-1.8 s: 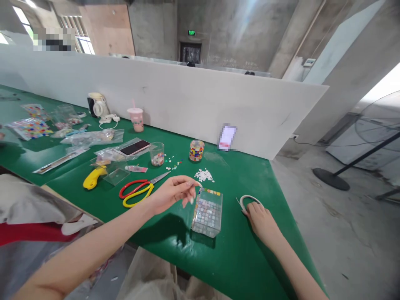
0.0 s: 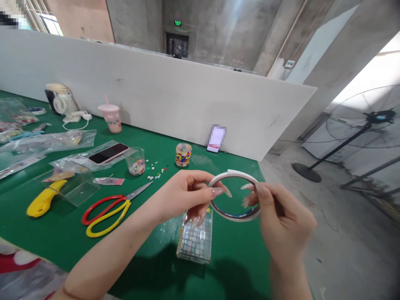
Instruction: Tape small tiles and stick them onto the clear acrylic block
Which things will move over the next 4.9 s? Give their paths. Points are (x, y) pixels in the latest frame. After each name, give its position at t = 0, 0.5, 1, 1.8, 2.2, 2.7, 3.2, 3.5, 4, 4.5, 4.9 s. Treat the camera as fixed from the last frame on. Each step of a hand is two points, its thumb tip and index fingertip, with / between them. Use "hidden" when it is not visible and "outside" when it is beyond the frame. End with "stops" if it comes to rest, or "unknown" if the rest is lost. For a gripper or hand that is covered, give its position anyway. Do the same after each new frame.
white tape roll: (235, 196) (233, 192) (227, 179) (236, 203) (235, 208) (239, 197) (244, 203) (241, 207) (243, 213) (241, 210) (243, 218)
left hand: (222, 190)/(224, 196) (219, 187)/(209, 197) (212, 179)/(206, 187) (226, 200)/(214, 209) (224, 205)/(214, 217) (214, 215)/(234, 181) (225, 197)/(218, 203) (230, 198)/(231, 199) (225, 214)/(230, 204) (236, 223)/(241, 221) (247, 234)/(249, 228)
right hand: (257, 186)/(249, 194) (249, 189)/(249, 184) (240, 192)/(242, 191) (259, 191)/(241, 192) (257, 203)/(240, 225) (242, 216)/(227, 212) (258, 219)/(235, 214) (255, 225)/(233, 222) (258, 229)/(237, 219) (256, 224)/(232, 213) (259, 221)/(250, 200)

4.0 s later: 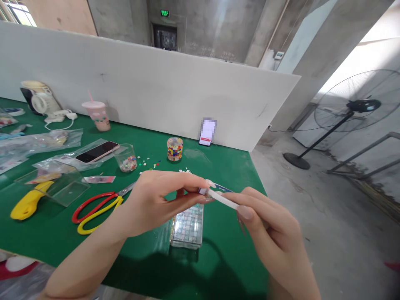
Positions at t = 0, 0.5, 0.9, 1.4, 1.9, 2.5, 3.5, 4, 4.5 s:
white tape roll: (224, 195) (223, 193) (224, 200) (224, 199) (225, 197) (225, 199) (225, 199) (219, 184) (266, 189)
left hand: (205, 196)/(210, 187) (214, 203)/(219, 201) (222, 210)/(224, 204) (220, 206)/(225, 204) (221, 211)/(224, 200) (219, 205)/(225, 202) (218, 200)/(222, 196) (210, 173)/(206, 146) (174, 141)/(176, 131)
right hand: (235, 206)/(214, 199) (234, 203)/(212, 194) (237, 199)/(228, 181) (239, 199)/(232, 179) (240, 198)/(234, 179) (240, 200)/(232, 178) (234, 203)/(229, 179) (228, 196)/(236, 180) (270, 194)/(274, 184)

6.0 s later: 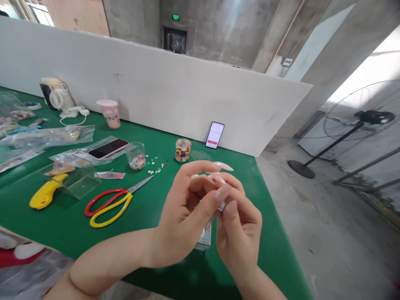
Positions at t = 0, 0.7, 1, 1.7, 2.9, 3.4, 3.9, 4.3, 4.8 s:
small dark blue tile: (221, 206) (242, 207) (240, 207) (230, 193) (236, 199) (233, 215) (231, 207) (236, 212) (234, 208)
left hand: (225, 190)/(225, 174) (217, 216)/(219, 232) (229, 221)/(228, 233) (221, 201)/(224, 216) (232, 209)/(223, 222) (244, 225)/(238, 215) (221, 199)/(232, 190) (230, 208)/(232, 196) (226, 217)/(219, 228)
right hand: (222, 204)/(215, 188) (247, 211)/(230, 196) (242, 210)/(229, 200) (242, 200)/(219, 178) (241, 192)/(220, 193) (249, 207)/(230, 188) (237, 204)/(221, 222) (239, 202)/(231, 217) (236, 206)/(226, 199)

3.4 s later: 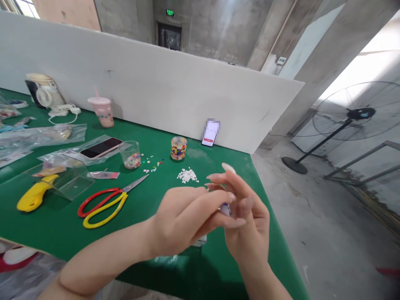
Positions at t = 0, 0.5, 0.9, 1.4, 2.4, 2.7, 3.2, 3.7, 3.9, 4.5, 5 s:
small dark blue tile: (226, 209) (225, 202) (229, 207) (228, 203) (227, 193) (227, 193) (229, 193) (228, 193) (228, 194) (231, 193) (237, 196)
left hand: (236, 218)/(231, 209) (215, 194)/(226, 186) (223, 202)/(226, 191) (220, 211)/(213, 223) (214, 200)/(213, 213) (219, 201)/(214, 213) (214, 200)/(213, 218) (219, 201)/(217, 215) (218, 201)/(215, 221) (220, 199)/(214, 216) (222, 196)/(225, 167)
right hand: (242, 201)/(223, 183) (230, 199)/(215, 216) (232, 196)/(224, 211) (229, 200)/(220, 194) (233, 184)/(215, 190) (234, 183)/(217, 186) (240, 182)/(217, 184) (239, 186)/(219, 187) (238, 183)/(216, 186) (234, 181)/(219, 192) (249, 182)/(225, 191)

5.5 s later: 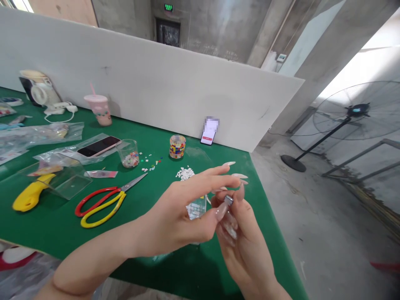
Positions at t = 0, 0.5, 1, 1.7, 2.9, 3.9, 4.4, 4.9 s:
small dark blue tile: (228, 201) (227, 201) (227, 201) (226, 202) (226, 206) (232, 201) (228, 192) (227, 191)
left hand: (215, 206)/(246, 185) (214, 208)/(242, 189) (214, 207)/(240, 191) (217, 207)/(239, 194) (215, 209)/(236, 194) (213, 204)/(234, 186) (214, 204)/(222, 204) (214, 199)/(219, 207)
right hand: (236, 188)/(219, 198) (234, 188)/(216, 206) (233, 190)/(220, 208) (231, 189)/(219, 202) (225, 196)/(219, 201) (237, 191)/(226, 194) (240, 182)/(221, 184) (235, 182)/(219, 183)

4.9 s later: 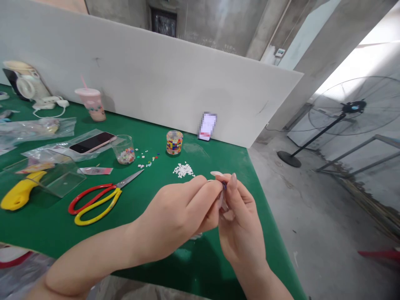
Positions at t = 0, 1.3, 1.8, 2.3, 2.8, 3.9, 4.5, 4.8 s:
small dark blue tile: (224, 185) hidden (202, 191) (203, 192) (203, 192) hidden (203, 192) (203, 192)
left hand: (211, 193)/(215, 201) (170, 166)/(168, 165) (163, 168)/(160, 168) (166, 170)/(162, 171) (166, 170)/(163, 172) (167, 170)/(164, 171) (188, 178)/(189, 175) (193, 187)/(196, 182)
right hand: (232, 176)/(216, 178) (192, 193)/(191, 195) (204, 188)/(204, 188) (203, 188)/(201, 185) (202, 188)/(201, 186) (200, 188)/(199, 186) (201, 184)/(196, 184) (202, 184)/(197, 181)

